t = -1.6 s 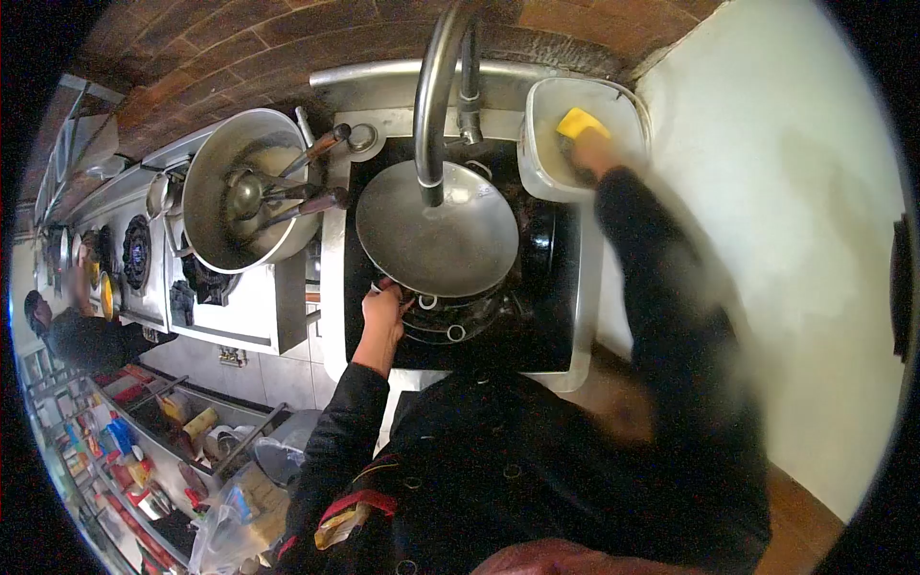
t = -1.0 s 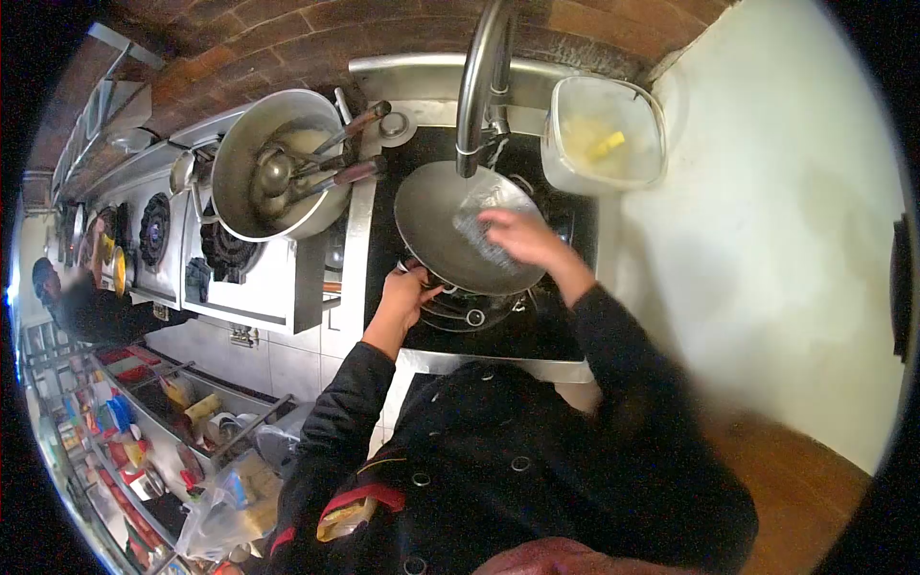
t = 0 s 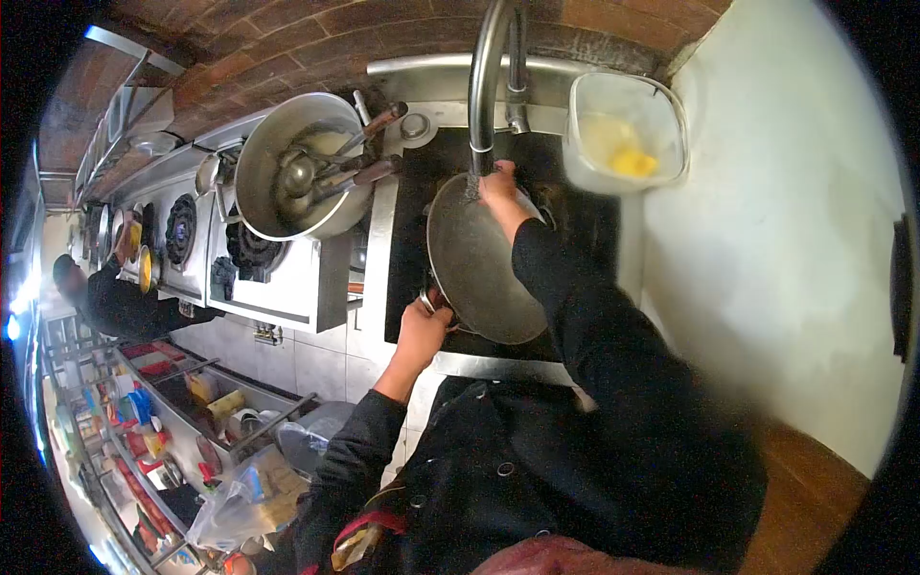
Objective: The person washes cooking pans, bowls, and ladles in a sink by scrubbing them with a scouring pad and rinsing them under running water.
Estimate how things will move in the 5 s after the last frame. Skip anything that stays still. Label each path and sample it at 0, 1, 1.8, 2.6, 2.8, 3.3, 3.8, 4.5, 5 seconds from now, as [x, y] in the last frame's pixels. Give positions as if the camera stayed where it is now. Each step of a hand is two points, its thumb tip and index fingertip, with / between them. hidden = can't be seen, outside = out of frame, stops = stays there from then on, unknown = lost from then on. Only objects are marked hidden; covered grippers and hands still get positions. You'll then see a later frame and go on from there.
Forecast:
large grey steel wok: [486, 260] [485, 246] [482, 270] [467, 254] [439, 256] [440, 254] [460, 247] [514, 262] [509, 235]
steel wool scouring pad: [480, 187] [431, 242] [619, 126] stops
left hand: [447, 311]/[453, 295] [423, 279]/[431, 265] [433, 315]/[440, 299] [426, 315]/[431, 297] [401, 312]/[405, 300] [405, 287]/[398, 282] [422, 276]/[411, 283] [418, 304]/[428, 294] [402, 203]/[395, 222]
right hand: [471, 161]/[481, 163] [450, 248]/[447, 236] [486, 186]/[488, 187] [441, 255]/[427, 257] [479, 224]/[470, 230] [446, 201]/[437, 210] [428, 229]/[424, 239] [606, 211]/[605, 203] [621, 271]/[620, 263]

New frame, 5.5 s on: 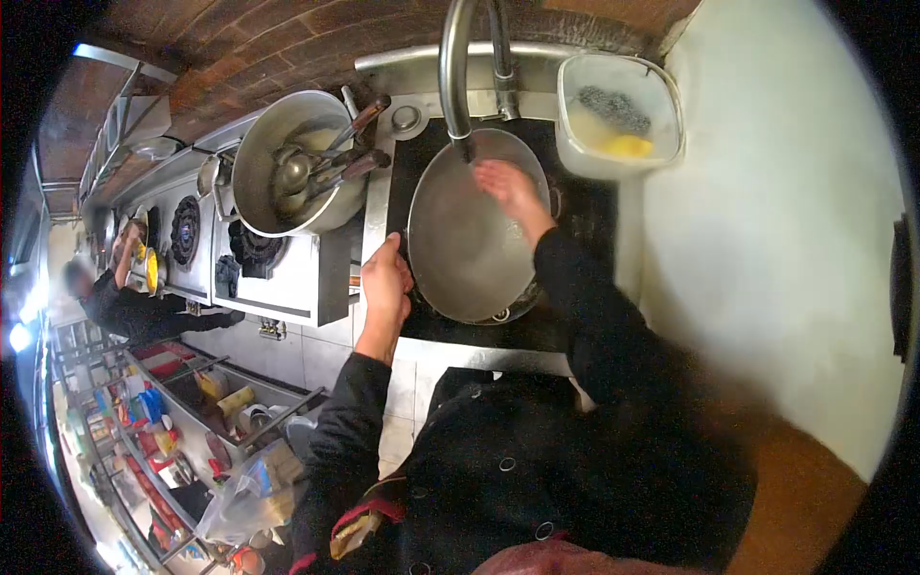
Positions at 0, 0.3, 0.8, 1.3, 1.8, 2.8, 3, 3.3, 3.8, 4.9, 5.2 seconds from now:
large grey steel wok: [479, 226] [454, 216] [456, 208] [465, 241] [293, 383] [298, 361] [295, 326] [290, 290] hidden hidden hidden
left hand: [393, 235]/[392, 262] [378, 239]/[386, 270] [386, 223]/[394, 252] [364, 236]/[376, 242] [246, 353]/[258, 371] [305, 390]/[308, 389] [306, 353]/[307, 351] [310, 308]/[312, 301] [334, 330]/[340, 324] [340, 398]/[343, 391] [359, 300]/[363, 296]
right hand: [498, 163]/[485, 161] [474, 218]/[470, 229] [500, 201]/[503, 208] [528, 200]/[518, 198] [468, 263]/[460, 263] [382, 308]/[392, 273] [357, 319]/[370, 301] [382, 307]/[390, 267] [349, 314]/[362, 278] [480, 212]/[484, 203] [480, 207]/[485, 202]

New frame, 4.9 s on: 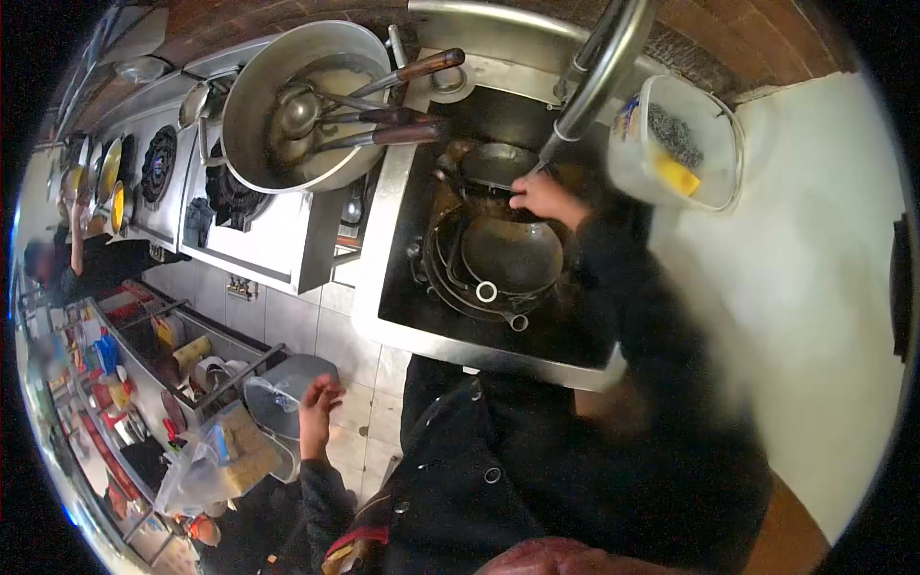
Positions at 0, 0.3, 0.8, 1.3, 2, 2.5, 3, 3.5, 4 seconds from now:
steel wok with brown residue and blackened underside: [492, 194] [497, 206] [513, 260] [534, 214] [492, 237] stops
steel wool scouring pad: [674, 137] [674, 137] [674, 137] [663, 121] [461, 240] [490, 242] [448, 243] [491, 260] [498, 189]
left hand: [327, 389]/[328, 380] [371, 290]/[373, 284] [523, 177]/[514, 214] [465, 188]/[465, 221] [410, 259]/[423, 266] [420, 258]/[439, 280] [421, 254]/[432, 268] [422, 255]/[432, 273] [426, 260]/[439, 277]
right hand: [512, 203]/[516, 193] [528, 205]/[530, 199] [581, 272]/[578, 254] [671, 130]/[675, 123] [460, 234]/[463, 224] [486, 237]/[483, 223] [448, 248]/[447, 232] [498, 270]/[495, 259] [479, 200]/[488, 188]

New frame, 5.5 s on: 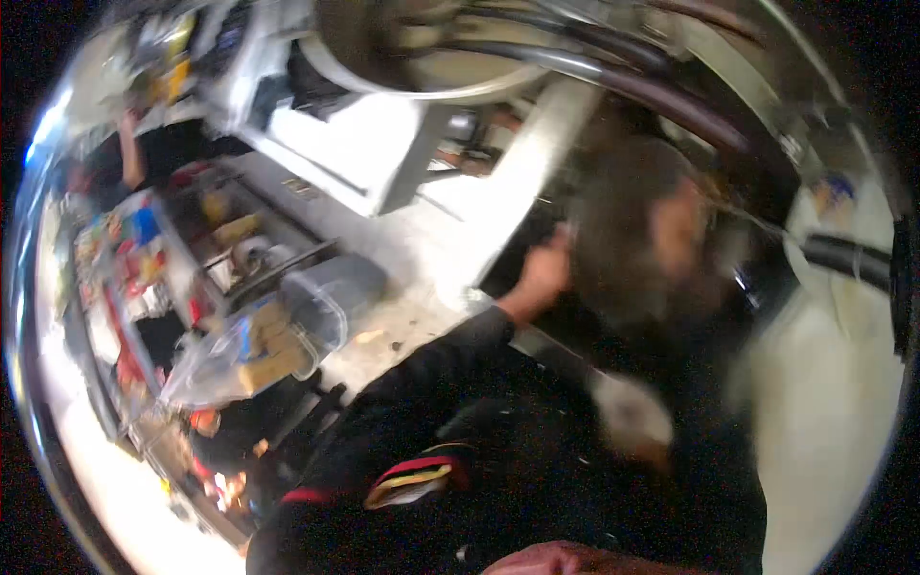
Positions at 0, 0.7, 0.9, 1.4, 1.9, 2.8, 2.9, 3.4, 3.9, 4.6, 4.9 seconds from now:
steel wok with brown residue and blackened underside: [632, 233] [639, 226] [645, 225] [640, 225] [635, 221] [673, 254] [682, 264] [694, 280] [712, 296] [754, 311] [762, 319]
steel wool scouring pad: hidden [599, 266] [645, 181] [638, 177] [553, 260] [649, 202] [643, 149] [650, 144] [789, 256] [848, 234] [848, 234]
left hand: [565, 231]/[566, 264] [558, 214]/[568, 244] [572, 217]/[578, 241] [565, 216]/[574, 242] [555, 214]/[566, 234] [589, 239]/[576, 282] [609, 248]/[593, 286] [628, 253]/[606, 286] [694, 253]/[655, 266] [727, 313]/[732, 312] [701, 349]/[705, 356]
right hand: [637, 185]/[646, 170] [614, 279]/[615, 260] [638, 182]/[654, 170] [639, 185]/[650, 170] [568, 277]/[576, 251] [661, 228]/[678, 209] [668, 183]/[693, 169] [677, 185]/[701, 176] [821, 350]/[848, 346] [807, 378]/[820, 366] [778, 324]/[782, 286]

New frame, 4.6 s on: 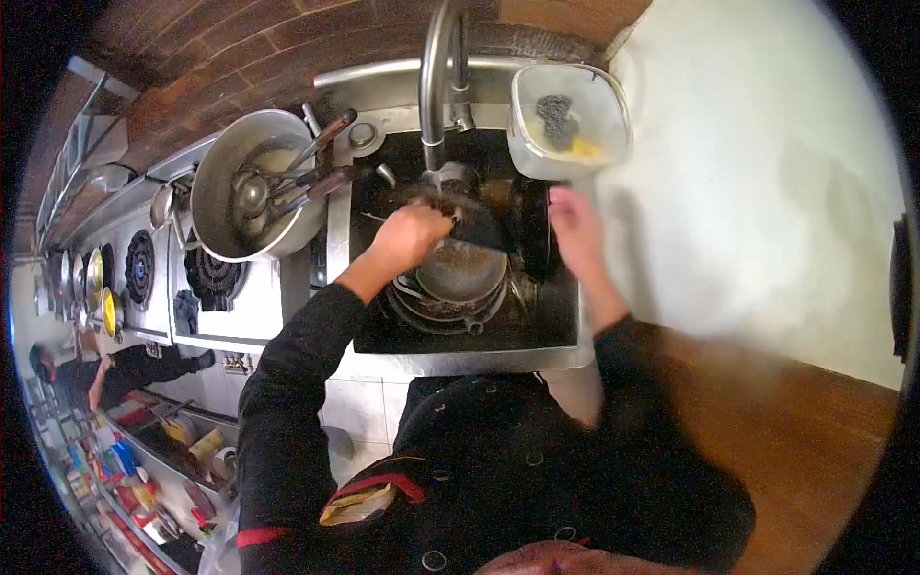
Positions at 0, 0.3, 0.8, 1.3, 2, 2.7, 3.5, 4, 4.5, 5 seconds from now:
steel wok with brown residue and blackened underside: [453, 220] [428, 216] [436, 230] [455, 229] [470, 236] [431, 216] [418, 248] [395, 337] [294, 418] [266, 479]
left hand: [438, 236]/[437, 233] [413, 258]/[408, 257] [426, 268]/[425, 265] [447, 263]/[446, 260] [444, 257]/[444, 253] [387, 231]/[374, 228] [361, 231]/[368, 259] [447, 369]/[421, 376] [238, 478]/[247, 478] [272, 517]/[277, 519]
right hand: [555, 209]/[555, 193] [457, 209]/[448, 194] [394, 191]/[392, 193] [392, 199]/[390, 198] [406, 205]/[396, 205] [495, 171]/[496, 168] [395, 214]/[385, 221] [451, 286]/[442, 283] [443, 318]/[433, 285] [373, 390]/[361, 355]

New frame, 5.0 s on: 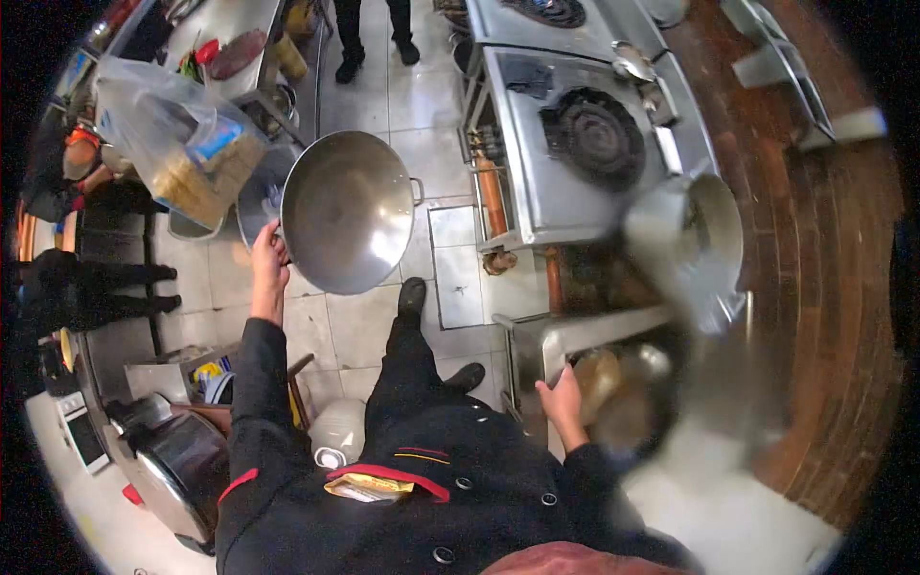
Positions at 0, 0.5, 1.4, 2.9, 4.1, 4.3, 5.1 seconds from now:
steel wok with brown residue and blackened underside: [346, 213] [468, 152] hidden hidden hidden hidden hidden
glossy black wok: [630, 420] [630, 420] [630, 420] [630, 420] [630, 420] [613, 437] [646, 445]
left hand: [274, 221]/[275, 233] [417, 157]/[413, 164] [452, 202]/[454, 206] [401, 398]/[399, 396] [419, 419]/[418, 412] [457, 435]/[454, 425] [565, 366]/[565, 358]
right hand: [539, 385]/[568, 364] [536, 369]/[565, 364] [546, 361]/[571, 354] [622, 461]/[625, 451] [685, 452]/[690, 444] [635, 442]/[638, 443] [652, 445]/[649, 448]

